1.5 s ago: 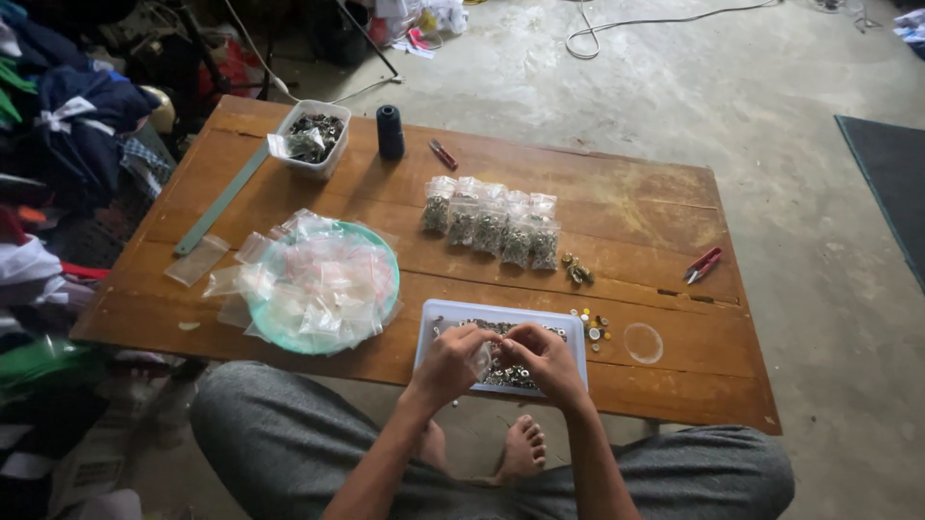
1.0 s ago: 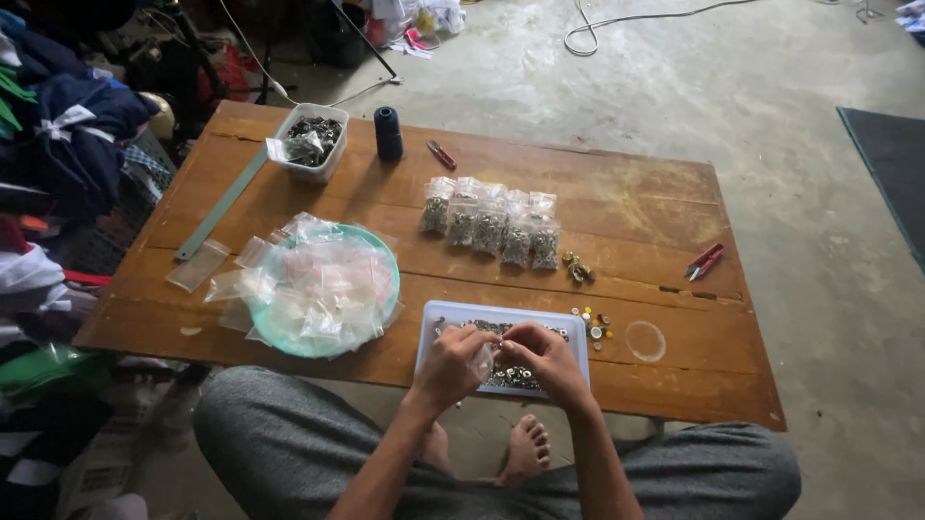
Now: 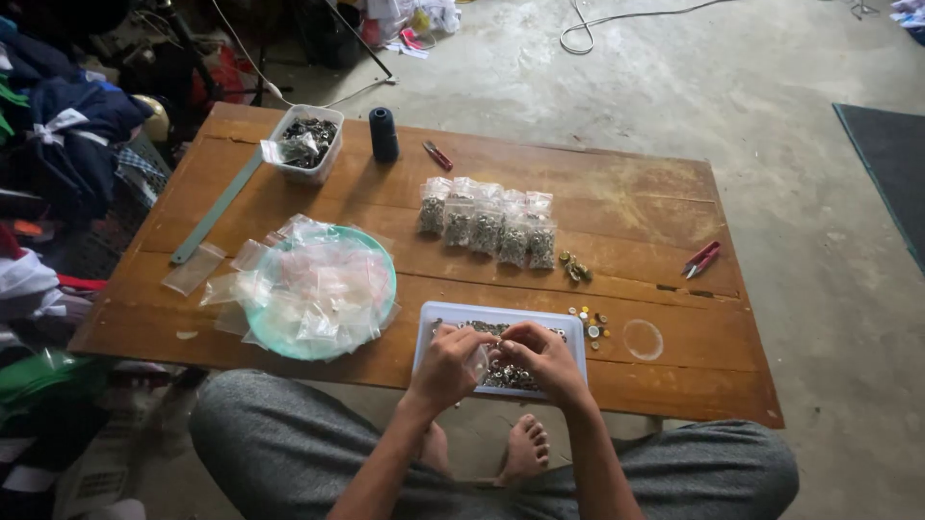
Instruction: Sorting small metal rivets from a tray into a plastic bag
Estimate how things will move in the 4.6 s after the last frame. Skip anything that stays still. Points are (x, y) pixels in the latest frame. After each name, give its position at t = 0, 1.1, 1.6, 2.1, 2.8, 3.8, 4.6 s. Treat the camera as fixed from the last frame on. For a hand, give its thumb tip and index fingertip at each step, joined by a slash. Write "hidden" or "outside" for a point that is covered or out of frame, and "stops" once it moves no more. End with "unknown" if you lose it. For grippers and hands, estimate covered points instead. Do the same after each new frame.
small clear plastic zip bag: (480, 363) (479, 351) (480, 353) (479, 354) (490, 338) stops
right hand: (497, 344)/(497, 335) (514, 338)/(518, 324) (484, 364)/(486, 350) (478, 367)/(481, 351) (515, 340)/(512, 336) (514, 341)/(515, 337) (516, 338)/(510, 332)

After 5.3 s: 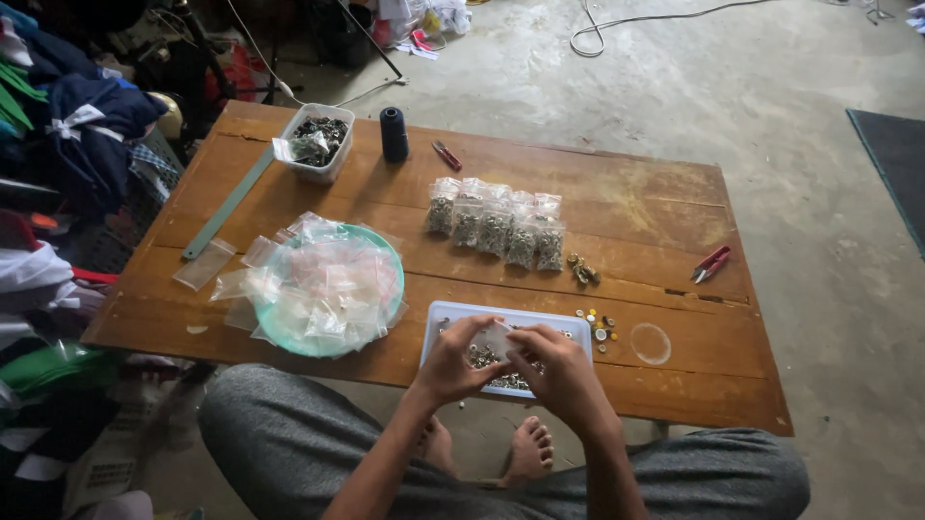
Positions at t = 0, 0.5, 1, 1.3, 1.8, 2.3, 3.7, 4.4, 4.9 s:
left hand: (513, 368)/(501, 323) (512, 362)/(501, 323) (513, 359)/(503, 321) (516, 362)/(507, 325) (518, 373)/(509, 332) (516, 373)/(511, 342) (519, 353)/(508, 325) (516, 357)/(506, 324) (523, 365)/(514, 329)
right hand: (510, 356)/(507, 341) (517, 360)/(514, 334) (536, 365)/(531, 356) (538, 362)/(530, 352) (533, 354)/(529, 345) (508, 349)/(509, 346) (534, 343)/(537, 339) (545, 361)/(540, 363) (528, 347)/(519, 348)

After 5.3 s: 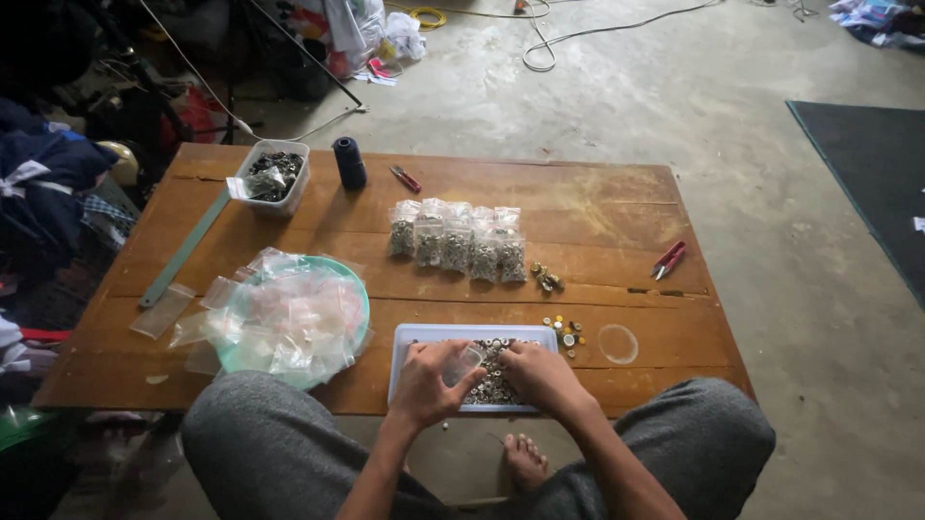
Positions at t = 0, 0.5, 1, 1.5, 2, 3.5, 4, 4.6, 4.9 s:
right hand: (504, 369)/(510, 369) (507, 367)/(511, 359) (512, 362)/(516, 364) (476, 358)/(476, 354) (473, 359)/(464, 357) (483, 348)/(478, 337) (487, 346)/(485, 336) (483, 364)/(480, 348) (483, 370)/(486, 363)

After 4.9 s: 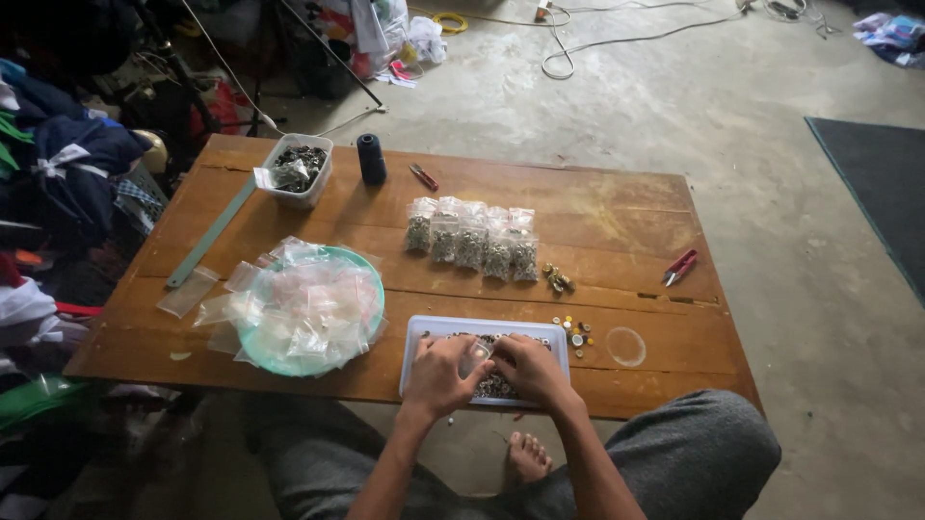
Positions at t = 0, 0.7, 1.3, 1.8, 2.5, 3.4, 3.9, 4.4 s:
right hand: (493, 363)/(496, 357) (499, 348)/(494, 340) (487, 352)/(485, 341) (494, 369)/(493, 356) (501, 356)/(494, 346) (488, 373)/(495, 369) (506, 360)/(504, 360) (496, 359)/(491, 348)

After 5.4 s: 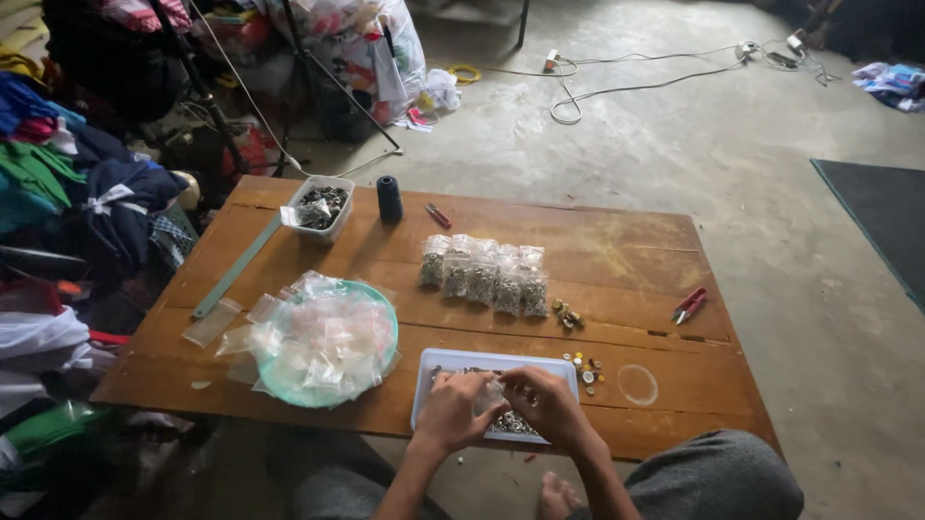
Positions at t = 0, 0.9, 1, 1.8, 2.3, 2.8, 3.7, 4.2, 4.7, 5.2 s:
small clear plastic zip bag: (488, 396) (487, 392) (485, 389) (480, 381) (477, 375) (482, 387) (485, 385) (490, 391) stops
left hand: (506, 406)/(495, 377) (507, 399)/(495, 374) (504, 398)/(496, 372) (498, 378)/(489, 356) (495, 375)/(486, 349) (501, 391)/(493, 361) (506, 395)/(489, 372) stops
right hand: (505, 393)/(502, 384) (531, 383)/(533, 367) (529, 385)/(537, 379) (533, 382)/(528, 381) (528, 405)/(532, 396) (512, 374)/(514, 372) (512, 407)/(516, 403) (510, 384)/(512, 381) (516, 414)/(513, 402) (518, 398)/(520, 396)

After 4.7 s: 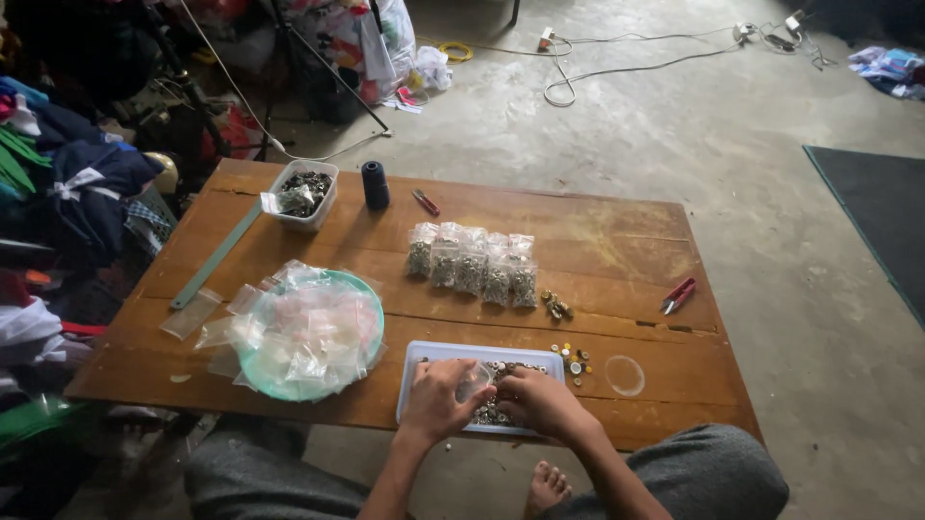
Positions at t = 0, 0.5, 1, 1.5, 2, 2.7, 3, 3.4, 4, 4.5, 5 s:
small clear plastic zip bag: (473, 381) (475, 386) (475, 386) (477, 389) (482, 381) (483, 367) (480, 363) (479, 378) (486, 376) stops
left hand: (492, 392)/(478, 365) (494, 394)/(478, 369) (494, 397)/(479, 370) (496, 402)/(483, 373) (488, 409)/(481, 373) (490, 385)/(489, 372) (492, 394)/(485, 375) (492, 403)/(487, 387) stops
right hand: (500, 407)/(498, 395) (503, 391)/(505, 389) (510, 379)/(500, 370) (493, 384)/(490, 375) (501, 377)/(494, 373) (504, 347)/(495, 345) (503, 355)/(493, 349) (501, 378)/(496, 369) (506, 369)/(501, 367) (504, 376)/(499, 373) (509, 381)/(505, 376)

